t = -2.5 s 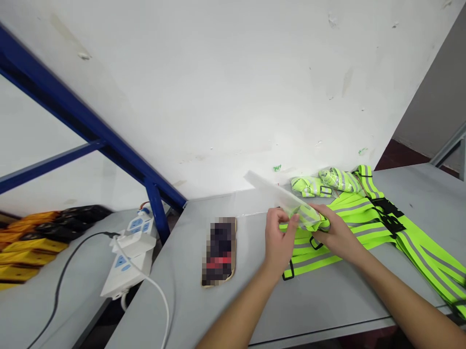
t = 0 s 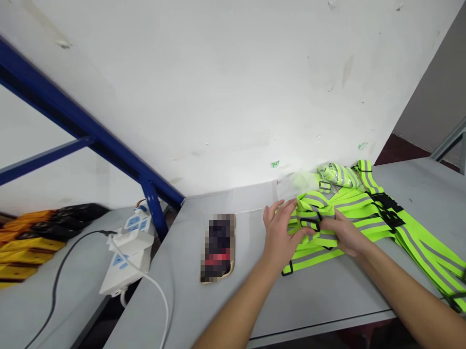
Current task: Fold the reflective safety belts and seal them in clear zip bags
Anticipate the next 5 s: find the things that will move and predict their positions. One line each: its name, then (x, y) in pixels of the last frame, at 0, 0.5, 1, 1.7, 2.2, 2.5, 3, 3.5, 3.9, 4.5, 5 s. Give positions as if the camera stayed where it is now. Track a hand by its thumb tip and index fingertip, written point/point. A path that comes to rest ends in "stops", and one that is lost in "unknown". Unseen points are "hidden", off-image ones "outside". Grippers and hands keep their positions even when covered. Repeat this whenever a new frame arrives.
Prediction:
folded neon reflective belt: (312, 212) (309, 216) (309, 221) (309, 213) (311, 210) (309, 213) (305, 220) (300, 219) (296, 222) (288, 217) (290, 215)
clear zip bag: (295, 190) (294, 195) (289, 197) (279, 185) (286, 180) (280, 189) (290, 197) (282, 185) (268, 189) (251, 194) (255, 194)
left hand: (311, 228)/(301, 201) (305, 229)/(300, 210) (289, 212)/(295, 211) (301, 218)/(306, 219) (306, 224)/(312, 226) (305, 215)/(285, 204) (314, 224)/(310, 209) (304, 211)/(304, 205) (293, 203)/(294, 204) (281, 201)/(281, 205) (289, 204)/(292, 205)
right hand: (317, 225)/(310, 214) (307, 225)/(301, 216) (308, 234)/(301, 225) (306, 225)/(307, 209) (307, 223)/(307, 203) (303, 227)/(308, 208) (306, 238)/(312, 209) (303, 218)/(317, 194) (310, 220)/(314, 205) (299, 237)/(282, 233) (299, 237)/(294, 217)

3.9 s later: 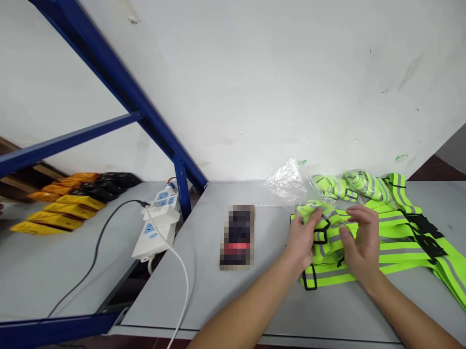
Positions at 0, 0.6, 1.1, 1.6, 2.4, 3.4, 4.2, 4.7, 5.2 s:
folded neon reflective belt: (325, 227) (317, 220) (322, 219) (323, 218) (324, 211) (323, 212) (324, 210) (320, 213) (320, 213)
clear zip bag: (299, 188) (281, 189) (288, 191) (299, 196) (304, 198) (303, 200) (308, 202) (307, 205) (313, 207)
left hand: (324, 207)/(322, 207) (312, 203)/(309, 206) (323, 208)/(324, 209) (327, 214)/(331, 214) (317, 206)/(322, 210) (326, 222)/(330, 227) (326, 230)/(323, 241) (315, 205)/(325, 206) (329, 219)/(334, 222)
right hand: (343, 228)/(350, 214) (324, 242)/(311, 236) (327, 243)/(330, 223) (344, 239)/(334, 231) (351, 229)/(335, 218) (347, 235)/(337, 224) (349, 230)/(340, 218) (344, 235)/(331, 229) (338, 241)/(331, 224)

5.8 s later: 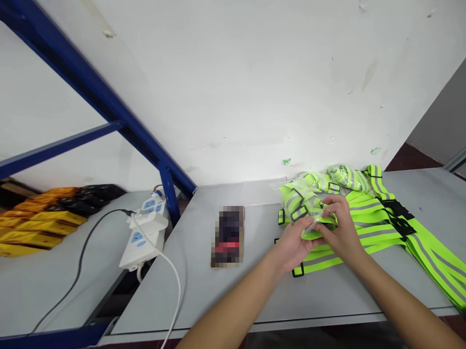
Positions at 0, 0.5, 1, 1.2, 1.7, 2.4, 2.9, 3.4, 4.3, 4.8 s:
folded neon reflective belt: (301, 206) (300, 208) (296, 206) (299, 205) (299, 202) (298, 200) (309, 193) (313, 206) (315, 217) (311, 213)
clear zip bag: (299, 204) (300, 208) (296, 206) (299, 207) (299, 202) (298, 200) (309, 191) (311, 202) (315, 214) (311, 211)
left hand: (316, 218)/(318, 216) (313, 215)/(318, 221) (313, 216)/(317, 221) (320, 222)/(321, 221) (306, 216)/(289, 199) (304, 212)/(287, 191) (313, 189)/(289, 171) (309, 201)/(290, 174) (314, 204)/(303, 217) (308, 206)/(293, 184)
right hand: (316, 220)/(326, 219) (315, 223)/(318, 216) (315, 221)/(308, 220) (316, 217)/(308, 216) (315, 218)/(321, 213) (305, 203)/(306, 205) (315, 202)/(325, 180) (320, 203)/(320, 192) (328, 198)/(327, 202) (329, 196)/(327, 198)

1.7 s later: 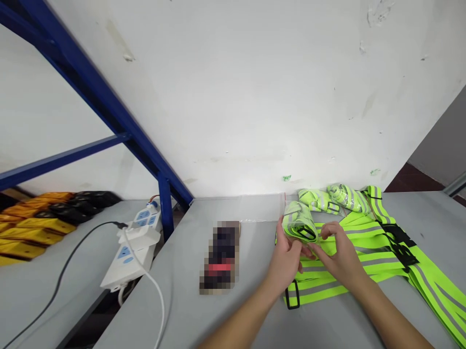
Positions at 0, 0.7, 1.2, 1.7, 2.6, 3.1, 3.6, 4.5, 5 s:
folded neon reflective belt: (299, 223) (298, 222) (309, 216) (313, 231) (315, 242) (311, 239) (304, 246) (305, 254) (307, 255)
clear zip bag: (299, 223) (298, 222) (309, 214) (311, 227) (315, 239) (311, 236) (304, 243) (305, 250) (307, 251)
left hand: (305, 240)/(288, 218) (304, 237)/(287, 211) (313, 214)/(289, 191) (309, 227)/(290, 196) (315, 228)/(303, 242) (308, 231)/(293, 206) (288, 219)/(287, 227) (287, 221)/(286, 230) (288, 225)/(287, 233)
right hand: (315, 242)/(322, 237) (305, 225)/(306, 228) (316, 225)/(326, 202) (321, 227)/(321, 215) (329, 223)/(327, 227) (329, 221)/(328, 222) (319, 217)/(318, 219) (319, 219)/(317, 221) (318, 226)/(317, 225)

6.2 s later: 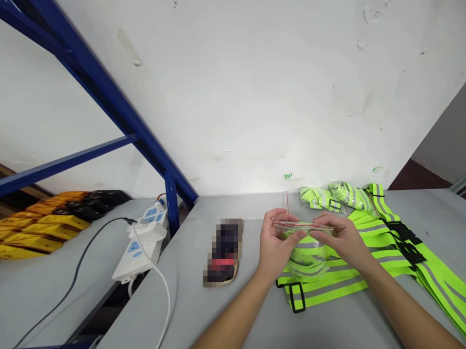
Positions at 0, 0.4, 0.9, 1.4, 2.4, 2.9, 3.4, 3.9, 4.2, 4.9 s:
folded neon reflective belt: (307, 255) (308, 255) (311, 257) (312, 255) (312, 241) (310, 243) (311, 244) (311, 248) stops
clear zip bag: (307, 251) (308, 251) (311, 254) (312, 252) (311, 239) (310, 240) (310, 242) (310, 246) stops
left hand: (305, 230)/(286, 213) (303, 229)/(288, 213) (308, 232)/(300, 222) (308, 231)/(305, 226) (289, 218)/(288, 218) (288, 220)/(289, 220) (294, 222)/(296, 221) (304, 227)/(305, 226) (307, 229)/(309, 231) (299, 226)/(301, 231)
right hand: (311, 231)/(312, 231) (311, 231)/(313, 233) (312, 230)/(316, 237) (318, 227)/(319, 233) (323, 218)/(324, 222) (321, 221)/(323, 226) (320, 223)/(321, 229) (314, 230)/(315, 233) (312, 234)/(312, 236) (313, 234)/(309, 232)

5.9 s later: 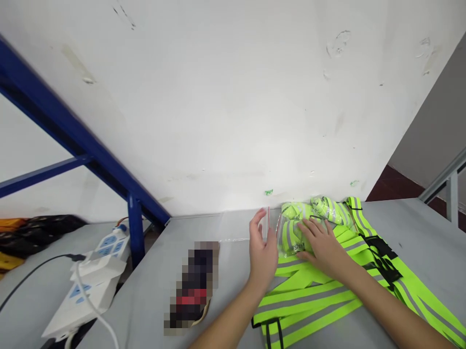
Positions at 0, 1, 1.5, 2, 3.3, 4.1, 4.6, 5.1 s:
folded neon reflective belt: (296, 236) (301, 240) (294, 200) (297, 202) stops
clear zip bag: (293, 235) (299, 238) (291, 200) (294, 203) stops
left hand: (278, 226)/(275, 215) (297, 259)/(305, 231) (282, 214)/(298, 202) (349, 255)/(345, 229) (361, 251)/(385, 251) (364, 248)/(385, 252) (363, 246)/(381, 248) (360, 254)/(379, 254)
right hand: (297, 249)/(296, 222) (307, 252)/(301, 229) (314, 212)/(294, 201) (369, 262)/(371, 241) (386, 273)/(392, 274) (390, 275)/(393, 280) (386, 275)/(391, 280) (395, 275)/(393, 284)

